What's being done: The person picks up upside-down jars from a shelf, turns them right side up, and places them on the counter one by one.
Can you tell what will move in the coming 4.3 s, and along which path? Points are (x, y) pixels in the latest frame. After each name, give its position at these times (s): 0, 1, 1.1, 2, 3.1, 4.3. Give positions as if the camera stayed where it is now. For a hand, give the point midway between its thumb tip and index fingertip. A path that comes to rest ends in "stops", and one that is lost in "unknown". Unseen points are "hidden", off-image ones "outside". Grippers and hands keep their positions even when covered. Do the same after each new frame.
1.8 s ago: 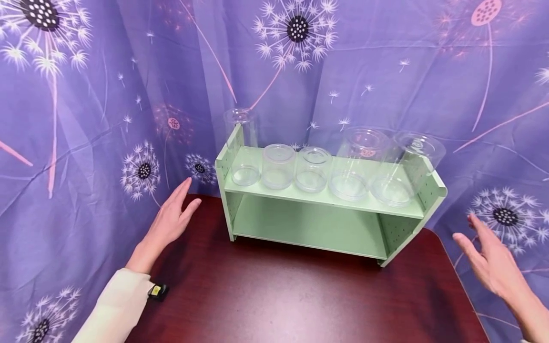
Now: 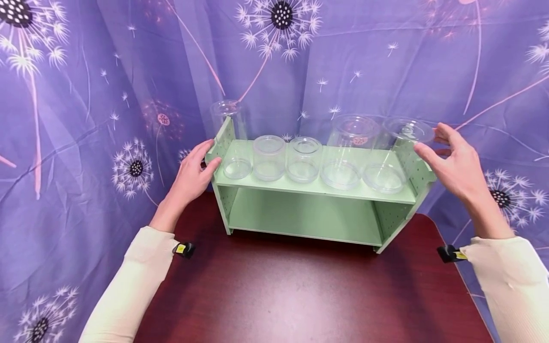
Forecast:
wide clear plastic jar with lid: (397, 155) (397, 155) (397, 155) (418, 147) (451, 191) (402, 241)
right hand: (432, 134) (418, 134) (418, 135) (445, 125) (487, 173) (436, 232)

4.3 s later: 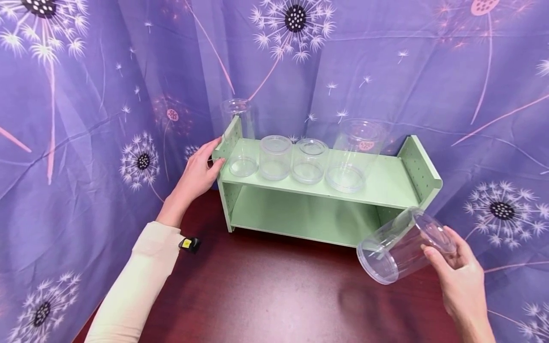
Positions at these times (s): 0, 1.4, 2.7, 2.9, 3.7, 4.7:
wide clear plastic jar with lid: (405, 246) (361, 266) (334, 267) (330, 265) (321, 261) (314, 257)
left hand: (225, 148) (215, 204) (275, 254) (283, 260) (296, 269) (295, 261)
right hand: (439, 238) (391, 258) (363, 258) (361, 256) (354, 253) (353, 252)

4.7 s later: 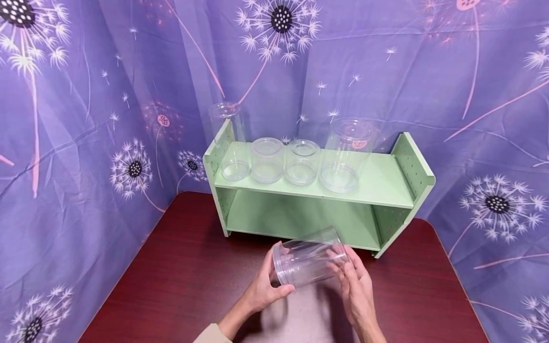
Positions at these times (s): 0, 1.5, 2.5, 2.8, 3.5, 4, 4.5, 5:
wide clear plastic jar with lid: (309, 259) (238, 248) (191, 244) (188, 243) (209, 249) (210, 253) stops
left hand: (290, 264) (218, 243) (179, 235) (179, 233) (206, 238) (208, 243) (209, 245) (213, 244)
right hand: (347, 253) (452, 197) (429, 166) stops

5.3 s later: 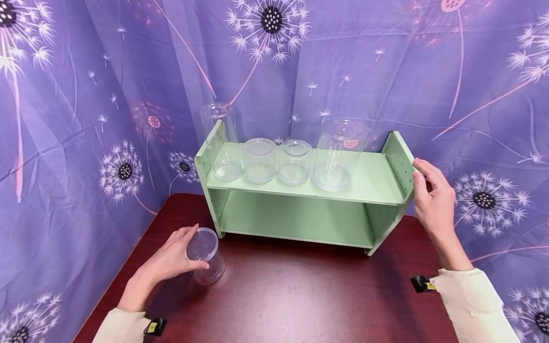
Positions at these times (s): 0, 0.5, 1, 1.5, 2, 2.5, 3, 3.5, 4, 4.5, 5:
tall narrow clear plastic jar with lid: (222, 142) (222, 142) (222, 142) (222, 142) (222, 142) (222, 142) (221, 142) (219, 143) (210, 137) (204, 146) (210, 174)
left hand: (205, 245) (199, 227) (186, 185) (186, 146) (202, 124) (212, 117) (220, 114) (219, 113) (205, 107) (198, 113) (205, 144)

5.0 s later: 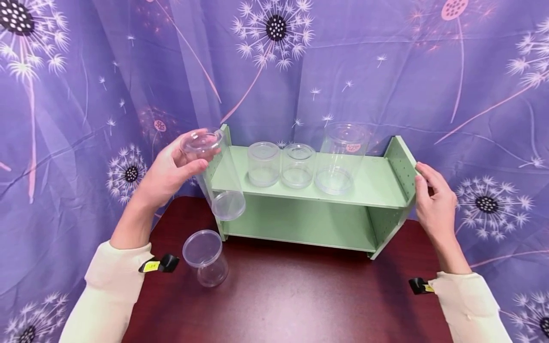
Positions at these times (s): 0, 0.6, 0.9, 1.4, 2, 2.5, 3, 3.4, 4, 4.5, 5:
tall narrow clear plastic jar with lid: (216, 175) (233, 209) (240, 219) (252, 232) (266, 245) (277, 251) (288, 254) (292, 255) (298, 258) (306, 260) (325, 259)
left hand: (211, 146) (231, 186) (238, 197) (249, 210) (259, 225) (263, 229) (269, 231) (271, 233) (276, 237) (279, 244) (267, 238)
right hand: (420, 169) (420, 169) (421, 169) (428, 177) (425, 227) (371, 256) (339, 270) (323, 274) (319, 274) (328, 273) (350, 269)

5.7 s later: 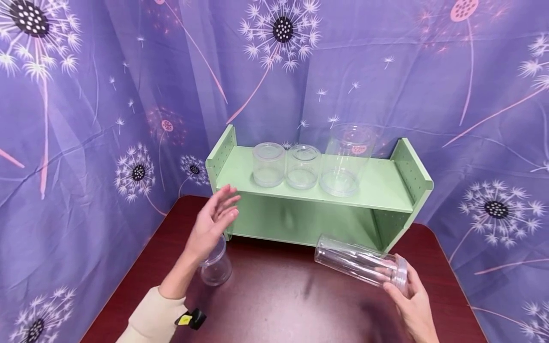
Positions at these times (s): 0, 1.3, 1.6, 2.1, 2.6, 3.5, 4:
tall narrow clear plastic jar with lid: (361, 263) (434, 261) (450, 255) (450, 256) (435, 263) (404, 283) (401, 284)
left hand: (235, 199) (216, 152) stops
right hand: (394, 269) (473, 261) (490, 254) (481, 246) (458, 252) (420, 269) (415, 271)

